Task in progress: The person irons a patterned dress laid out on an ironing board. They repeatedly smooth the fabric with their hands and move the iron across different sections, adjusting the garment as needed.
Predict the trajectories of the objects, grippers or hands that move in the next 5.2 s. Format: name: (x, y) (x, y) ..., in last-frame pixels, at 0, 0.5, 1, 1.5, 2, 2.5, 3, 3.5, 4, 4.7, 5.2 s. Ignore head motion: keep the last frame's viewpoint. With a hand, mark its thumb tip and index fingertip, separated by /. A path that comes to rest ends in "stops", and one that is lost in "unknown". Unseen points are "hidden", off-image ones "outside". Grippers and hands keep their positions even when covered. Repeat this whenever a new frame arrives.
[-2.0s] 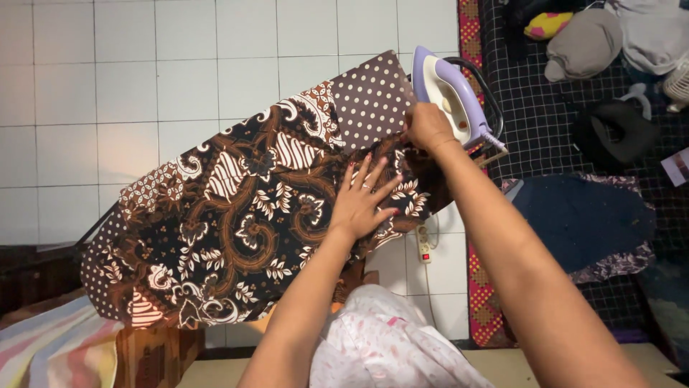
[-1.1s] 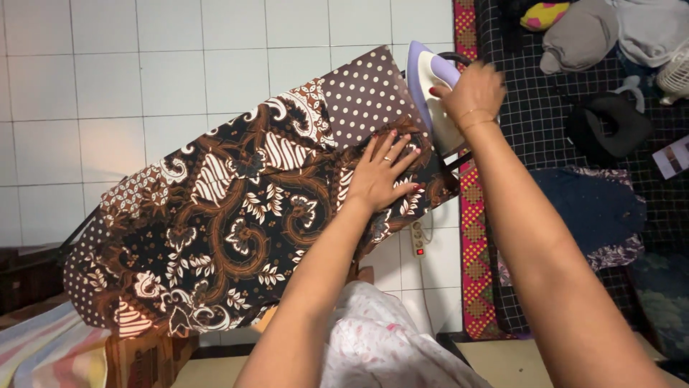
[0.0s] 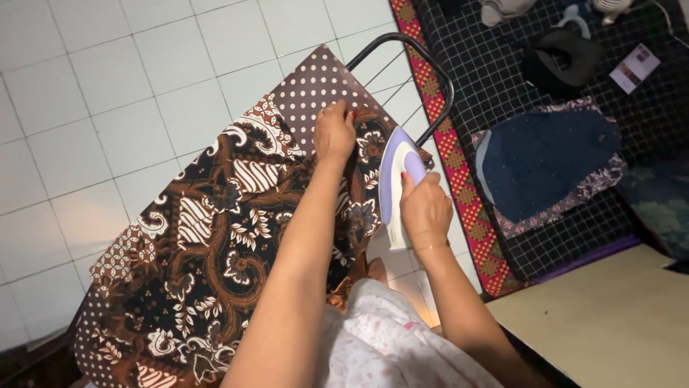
purple and white iron: (401, 185) (412, 170) (405, 166) (387, 188) (396, 163) (382, 164) (366, 132) (414, 161) (375, 192) (338, 142) (382, 141)
brown and black batik dress: (242, 242) (241, 235) (235, 221) (238, 227) (239, 227) (242, 223) (243, 229) (244, 235) (247, 234) (244, 234) (232, 254)
left hand: (350, 114)/(345, 113) (363, 117)/(363, 103) (358, 83)/(354, 93) (342, 130)/(327, 132) (333, 122)/(325, 125) (341, 106)/(334, 111) (317, 148)/(308, 147) (313, 152)/(304, 147) (323, 205)/(302, 180) (321, 205)/(299, 179) (298, 223)/(278, 199)
right hand: (405, 174)/(427, 186) (416, 152)/(440, 162) (412, 150)/(436, 159) (389, 185)/(412, 188) (397, 151)/(418, 156) (384, 159)/(405, 157) (363, 120)/(386, 120) (415, 147)/(438, 148) (374, 185)/(400, 180) (333, 125)/(357, 123) (380, 124)/(405, 123)

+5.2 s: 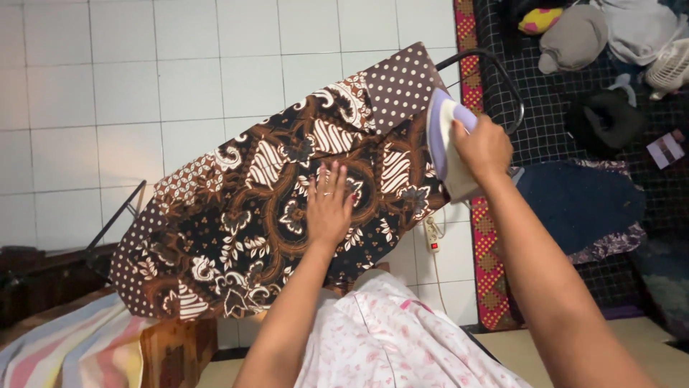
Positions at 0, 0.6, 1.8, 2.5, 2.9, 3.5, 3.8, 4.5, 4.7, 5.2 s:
purple and white iron: (450, 140) (398, 198) (310, 210) (285, 160) (269, 236) (225, 162) (226, 228) (270, 188) (292, 174) (331, 245)
left hand: (352, 194)/(341, 166) (323, 267)/(315, 241) (324, 283)/(325, 256) (325, 287)/(325, 254) (267, 287)/(251, 279) (247, 291)/(220, 306) (192, 295)/(213, 289) (162, 284)/(132, 300) (140, 296)/(113, 312) (146, 296)/(106, 315)
right hand: (456, 123)/(477, 129) (395, 195)/(423, 186) (298, 218)/(323, 200) (264, 155)/(296, 146) (262, 251)/(281, 228) (203, 153)/(235, 144) (205, 228)/(236, 218) (252, 181)/(283, 172) (274, 166)/(300, 151) (327, 260)/(348, 238)

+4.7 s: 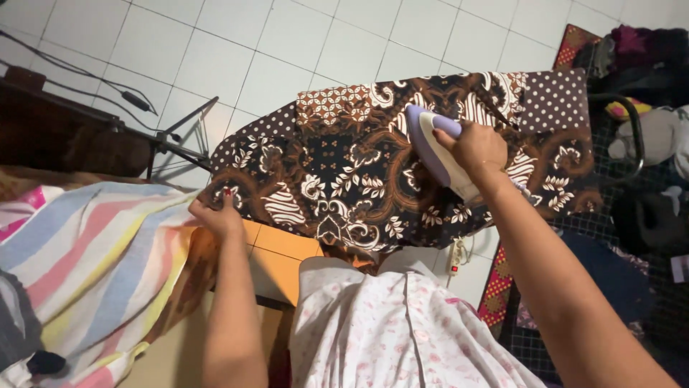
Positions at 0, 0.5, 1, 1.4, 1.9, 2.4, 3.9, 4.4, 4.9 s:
purple and white iron: (441, 149) (458, 227) (612, 161) (632, 150) (649, 149) stops
brown and black batik dress: (393, 164) (398, 169) (417, 170) (391, 172) (394, 174) (398, 184) (398, 176) (400, 172) (404, 168)
left hand: (227, 193)/(199, 196) (243, 195)/(206, 195) (437, 239)/(436, 206) (330, 239)/(302, 238) (290, 233)/(292, 244) (288, 260)/(285, 260) (472, 242)/(487, 218) (394, 247)/(402, 223) (290, 209)/(267, 195)
right hand: (433, 135)/(456, 133) (445, 239)/(466, 228) (599, 162)/(627, 164) (626, 141)/(641, 144) (529, 222)/(559, 222) (468, 255)/(464, 253) (508, 147)/(515, 150) (495, 205)/(506, 200) (513, 232)/(513, 228)

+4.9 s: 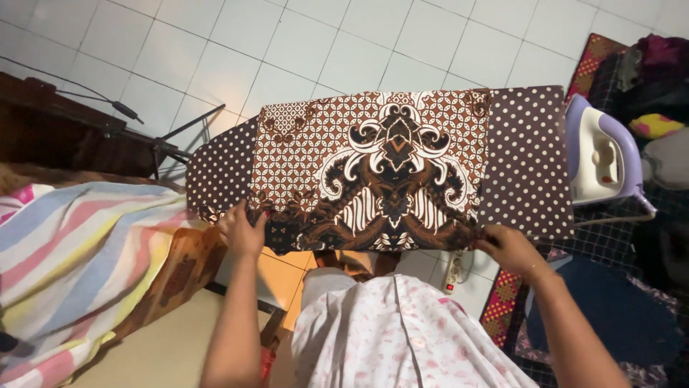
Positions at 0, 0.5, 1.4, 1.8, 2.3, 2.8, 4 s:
brown and black batik dress: (371, 178) (380, 177) (402, 144) (399, 144) (398, 147) stops
left hand: (265, 216)/(244, 202) (247, 118)/(236, 121) (332, 208)/(337, 186) (335, 206)/(330, 198) (335, 204)/(333, 206) (340, 208)/(333, 199) (362, 211)/(362, 207)
right hand: (477, 243)/(480, 238) (526, 136)/(534, 131) (409, 216)/(411, 204) (385, 220)/(390, 215) (391, 211)/(393, 214) (391, 214)/(395, 208) (394, 220)/(395, 219)

